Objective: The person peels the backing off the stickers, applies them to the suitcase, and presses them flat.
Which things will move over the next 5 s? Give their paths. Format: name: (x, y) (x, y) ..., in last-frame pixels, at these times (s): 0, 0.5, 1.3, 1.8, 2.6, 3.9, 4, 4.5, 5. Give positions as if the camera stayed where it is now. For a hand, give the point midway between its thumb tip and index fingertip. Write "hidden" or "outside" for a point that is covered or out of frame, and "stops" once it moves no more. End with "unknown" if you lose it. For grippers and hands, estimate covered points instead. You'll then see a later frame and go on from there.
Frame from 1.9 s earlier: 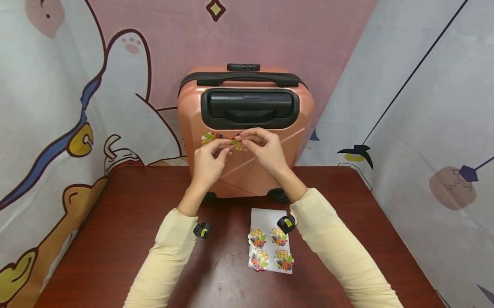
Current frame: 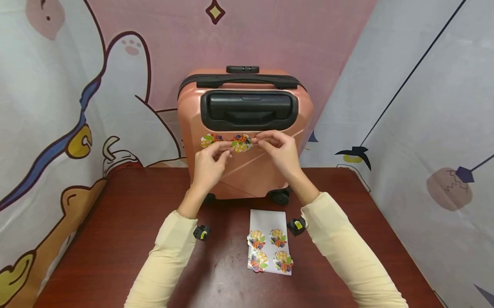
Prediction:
left hand: (236, 147) (236, 150) (239, 154) (241, 163) (247, 194) (255, 228) stops
right hand: (262, 139) (264, 141) (265, 151) (267, 167) (279, 195) (295, 229) stops

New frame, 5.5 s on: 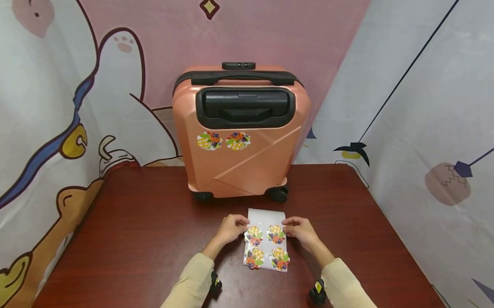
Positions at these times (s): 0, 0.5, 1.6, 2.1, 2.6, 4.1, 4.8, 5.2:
colorful fruit sticker: (276, 234) (276, 234) (276, 234) (276, 234) (278, 227) (279, 223) (276, 220) (269, 215)
left hand: (253, 226) (254, 225) (254, 221) (254, 220) (256, 217) (254, 217) (252, 213) (259, 214)
right hand: (288, 227) (287, 226) (288, 223) (289, 217) (282, 217) (287, 218) (286, 215) (278, 211)

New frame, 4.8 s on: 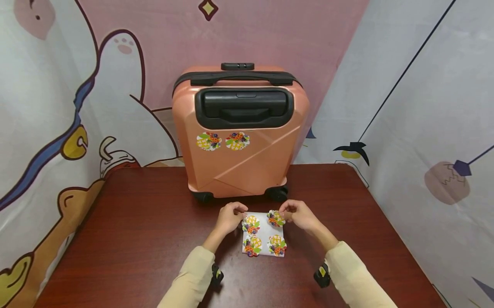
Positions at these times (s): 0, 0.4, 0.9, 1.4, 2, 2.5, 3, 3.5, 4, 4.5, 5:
colorful fruit sticker: (276, 219) (269, 214) (261, 215) (257, 208) (248, 199) (237, 191) (226, 182) (216, 176) (209, 169) (208, 164) (208, 162)
left hand: (252, 213) (259, 214) (258, 216) (254, 209) (245, 197) (234, 189) (222, 180) (212, 173) (205, 167) (203, 162) (203, 160)
right hand: (286, 214) (278, 211) (270, 211) (269, 207) (261, 197) (250, 190) (238, 183) (228, 176) (223, 169) (221, 163) (221, 160)

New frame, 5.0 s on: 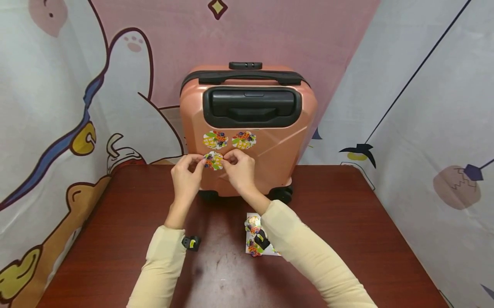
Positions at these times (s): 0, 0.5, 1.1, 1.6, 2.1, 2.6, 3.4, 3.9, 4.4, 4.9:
right hand: (227, 159) (228, 158) (229, 157) (227, 160) (225, 161) (221, 155) (216, 157) (218, 166) (223, 167) (226, 158)

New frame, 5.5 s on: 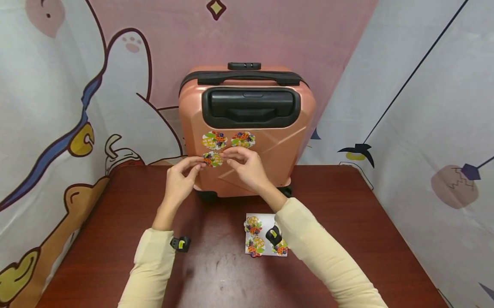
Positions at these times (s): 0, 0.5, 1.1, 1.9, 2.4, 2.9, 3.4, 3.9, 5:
left hand: (207, 162) (209, 165) (213, 170) (230, 193) (239, 208) (245, 216) (250, 219) stops
right hand: (230, 157) (236, 164) (243, 172) (266, 198) (284, 210) (290, 217) (290, 221) stops

